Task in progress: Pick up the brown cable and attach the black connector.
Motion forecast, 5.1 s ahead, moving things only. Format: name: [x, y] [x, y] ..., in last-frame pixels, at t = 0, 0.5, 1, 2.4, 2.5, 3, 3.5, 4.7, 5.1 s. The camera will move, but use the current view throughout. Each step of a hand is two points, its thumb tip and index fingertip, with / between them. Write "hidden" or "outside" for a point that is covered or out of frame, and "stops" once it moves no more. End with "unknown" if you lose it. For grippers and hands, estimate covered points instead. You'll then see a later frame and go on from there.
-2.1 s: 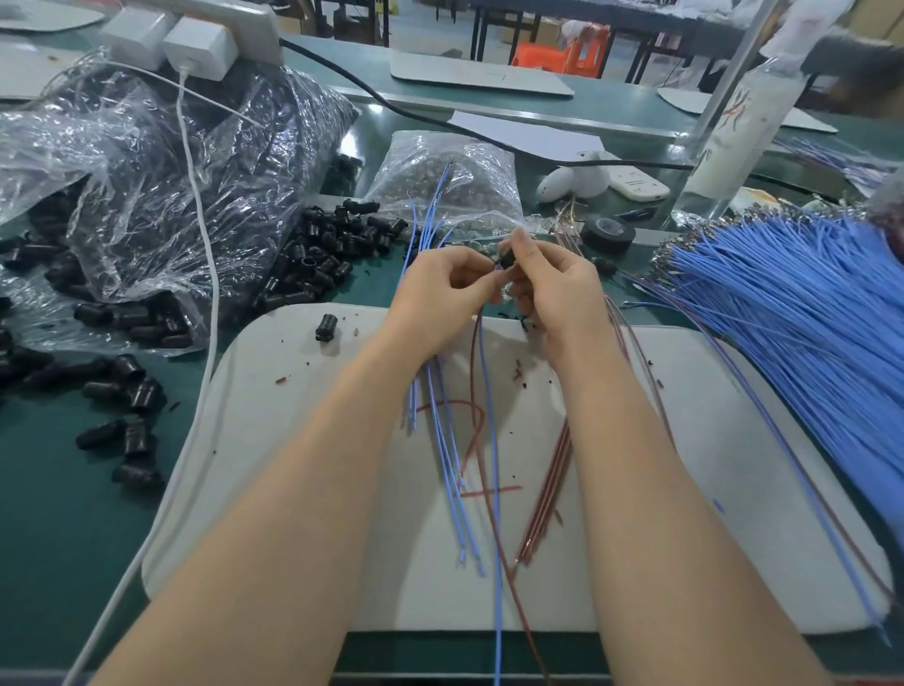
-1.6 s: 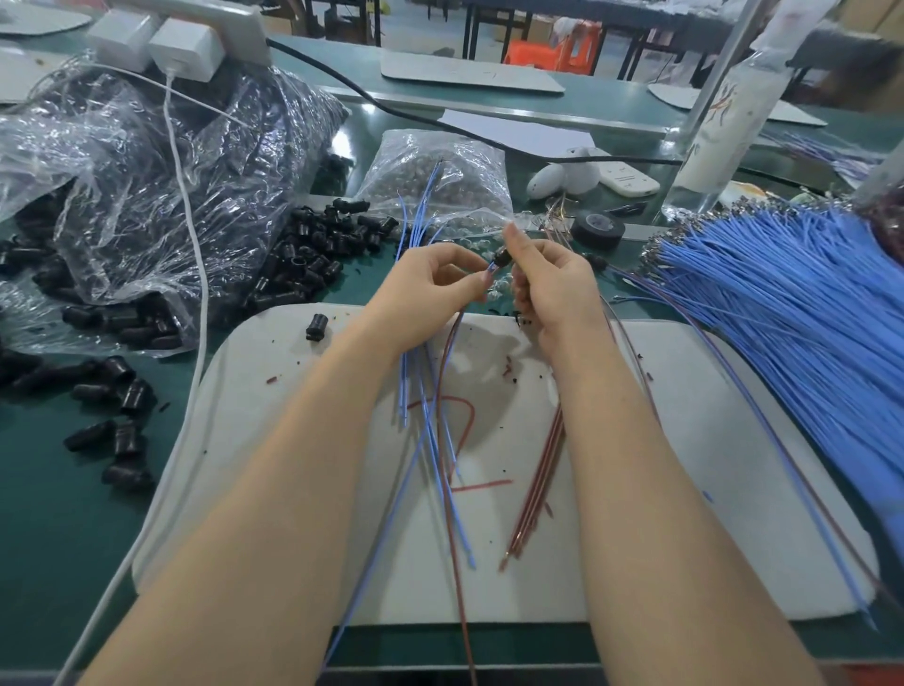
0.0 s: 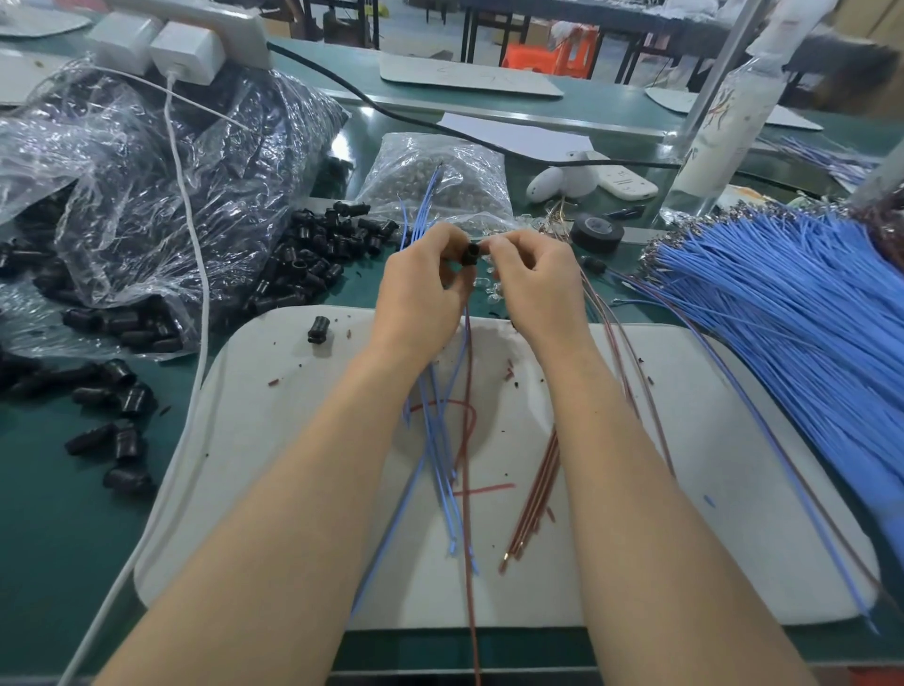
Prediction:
black connector with blue and brown cables: [470, 253] [473, 247] [458, 251] [483, 269] [484, 269] [477, 270] [467, 268] [455, 244] [461, 238]
left hand: [467, 266]/[473, 252] [461, 271]/[468, 252] [448, 256]/[454, 256] [481, 275]/[478, 269] [482, 275]/[480, 269] [477, 278]/[480, 269] [467, 272]/[472, 263] [445, 271]/[465, 221] [447, 262]/[460, 257]
right hand: [492, 241]/[476, 252] [464, 248]/[475, 249] [499, 239]/[479, 219] [497, 255]/[500, 253] [499, 256]/[500, 252] [493, 257]/[490, 255] [509, 238]/[501, 232] [449, 251]/[460, 236] [455, 242]/[465, 235]

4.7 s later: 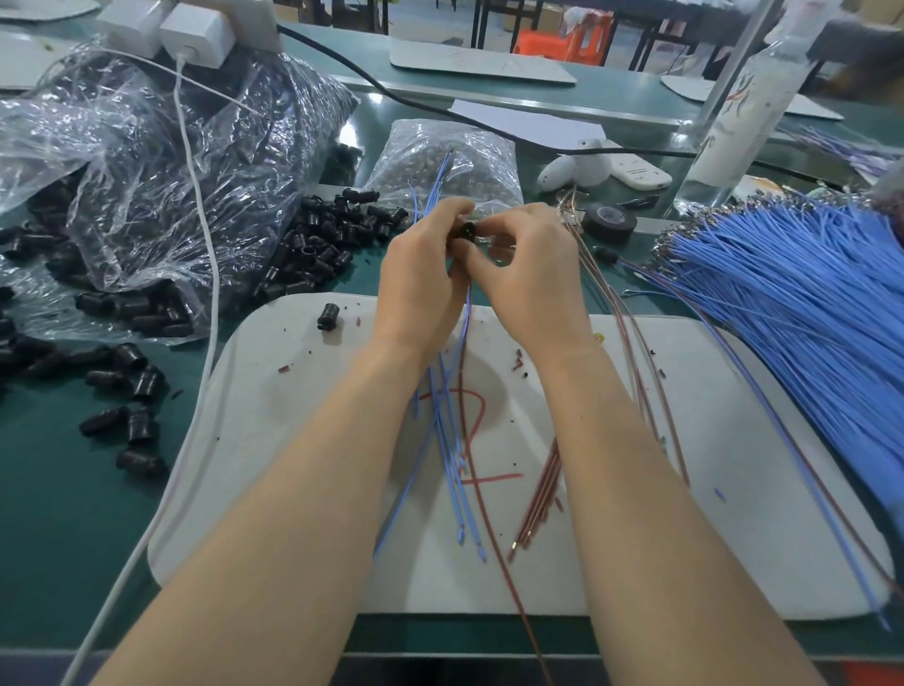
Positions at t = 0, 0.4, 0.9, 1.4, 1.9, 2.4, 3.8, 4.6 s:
black connector with blue and brown cables: [466, 231] [472, 224] [456, 236] [460, 237] [463, 241] [482, 253] [425, 220] [450, 240]
left hand: [455, 258]/[477, 207] [458, 249]/[471, 244] [445, 248]/[457, 246] [457, 238]/[461, 239] [451, 239]/[454, 247] [480, 267]/[484, 251] [431, 231]/[422, 225] [444, 250]/[450, 233]
right hand: [460, 237]/[471, 223] [466, 228]/[476, 222] [463, 248]/[463, 232] [486, 226]/[471, 219] [488, 231]/[473, 226] [503, 244]/[489, 238] [468, 268]/[482, 259] [482, 240]/[476, 231]

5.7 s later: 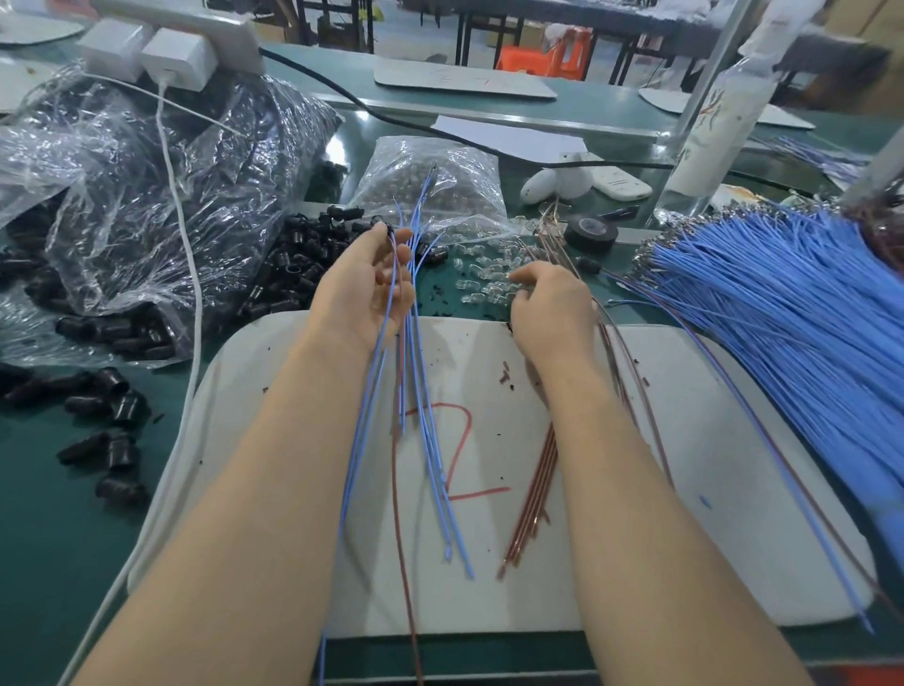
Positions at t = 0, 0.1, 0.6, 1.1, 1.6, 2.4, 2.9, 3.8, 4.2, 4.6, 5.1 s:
black connector with blue and brown cables: [390, 232] [383, 231] [396, 227] [417, 230] [419, 237] [447, 254] [454, 255] [441, 256] [451, 258] [481, 274] [478, 285]
left hand: [388, 230]/[417, 239] [384, 228]/[413, 234] [397, 230]/[425, 241] [427, 245]/[421, 235] [428, 244]/[426, 245] [449, 265]/[455, 247] [435, 265]/[447, 258] [435, 256]/[439, 268] [433, 255]/[434, 270] [472, 283]/[479, 274] [472, 294]/[477, 287]
right hand: [531, 291]/[511, 270] [533, 284]/[511, 258] [522, 287]/[495, 275] [508, 286]/[495, 267] [523, 295]/[513, 288] [488, 257]/[473, 249] [458, 264]/[453, 246] [469, 248]/[457, 239] [475, 247]/[458, 239] [497, 270]/[487, 261] [493, 281]/[485, 275]

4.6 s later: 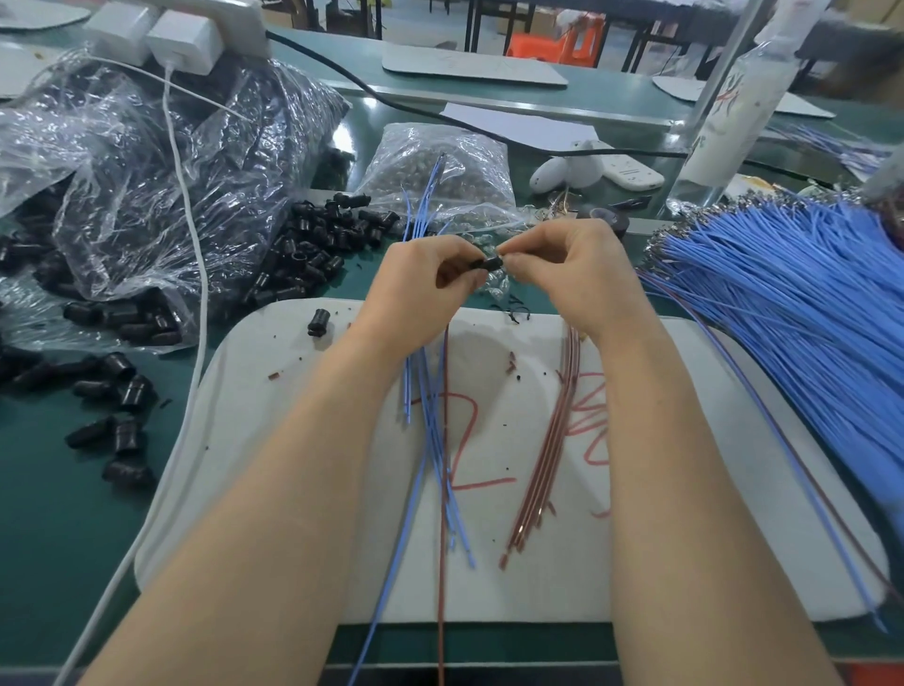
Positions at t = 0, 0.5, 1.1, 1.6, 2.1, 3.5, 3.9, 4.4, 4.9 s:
black connector with blue and brown cables: [489, 263] [486, 275] [445, 245] [441, 195] [457, 189] [446, 202] [425, 212] [456, 223] [470, 238]
small clear bulb: hidden hidden hidden hidden hidden hidden hidden [509, 253] [487, 254]
left hand: [479, 272]/[487, 264] [480, 284]/[484, 277] [443, 247]/[441, 245] [440, 198]/[448, 214] [459, 202]/[466, 210] [450, 203]/[458, 213] [427, 210]/[437, 219] [455, 235]/[458, 230] [468, 249]/[473, 240]
right hand: [505, 259]/[495, 250] [501, 271]/[493, 264] [540, 262]/[526, 251] [538, 246]/[523, 229] [543, 242]/[513, 226] [478, 246]/[470, 234] [481, 235]/[478, 237] [519, 261]/[507, 239] [497, 250]/[496, 241]

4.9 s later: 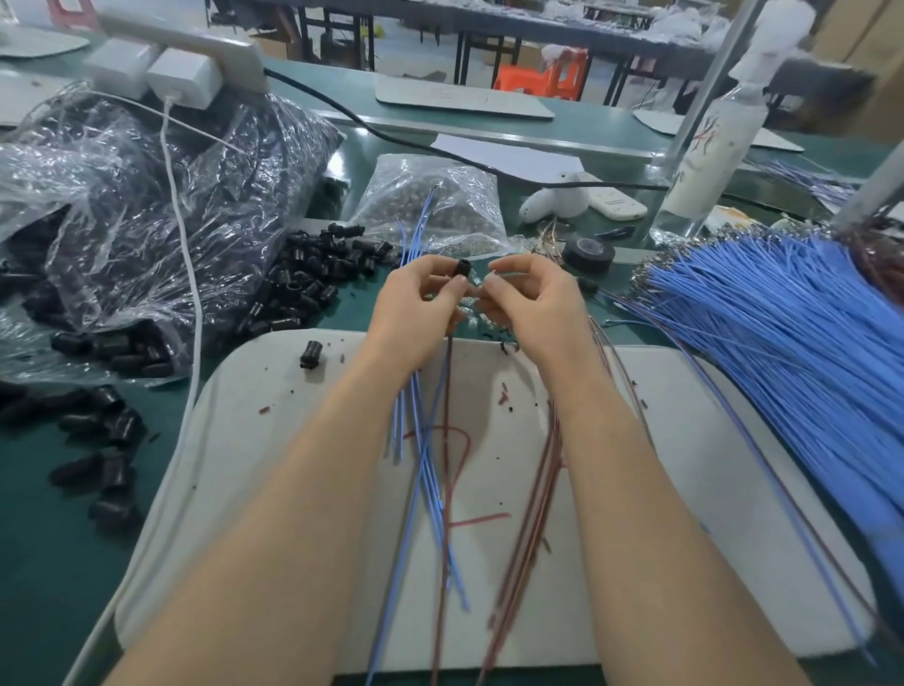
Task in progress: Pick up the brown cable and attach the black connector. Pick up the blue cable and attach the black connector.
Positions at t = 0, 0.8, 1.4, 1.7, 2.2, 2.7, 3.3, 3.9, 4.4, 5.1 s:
black connector with blue and brown cables: [462, 269] [466, 275] [446, 271] [447, 272] [448, 270] [454, 274] [479, 293] [472, 288] [453, 6] hidden
small clear bulb: [479, 284] hidden hidden [480, 269] [464, 263] [467, 269] [490, 289] [485, 286] outside hidden
left hand: [461, 279]/[465, 271] [456, 289]/[473, 271] [444, 282]/[443, 280] [447, 278]/[443, 274] [447, 274]/[447, 273] [441, 273]/[445, 276] [478, 303]/[485, 294] [472, 296]/[476, 291] [461, 34]/[459, 47] [674, 246]/[679, 256]
right hand: [489, 280]/[487, 273] [466, 283]/[466, 272] [472, 274]/[459, 258] [495, 265]/[487, 251] [475, 258]/[468, 250] [473, 263]/[465, 260] [492, 289]/[487, 284] [487, 282]/[485, 287] [509, 201]/[464, 233] [705, 326]/[695, 332]

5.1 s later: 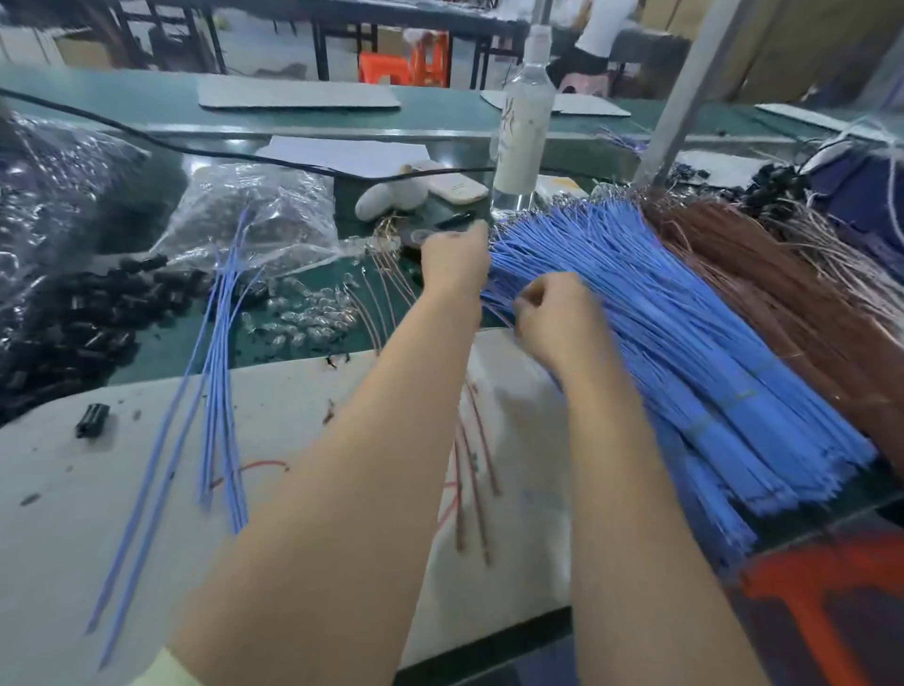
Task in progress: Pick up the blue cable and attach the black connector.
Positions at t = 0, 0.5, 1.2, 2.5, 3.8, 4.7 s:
small black connector: hidden hidden [130, 339] hidden hidden [256, 305]
single blue cable: hidden hidden hidden [297, 331] [354, 286] [334, 261]
left hand: [482, 230]/[482, 241] [286, 184]/[288, 162] [20, 254]/[24, 234] [251, 292]/[243, 291] [298, 325]/[303, 319] [263, 313]/[261, 294]
right hand: [521, 301]/[518, 308] [358, 253]/[360, 252] [142, 340]/[134, 325] [300, 294]/[300, 313] [386, 250]/[363, 255] [316, 261]/[302, 274]

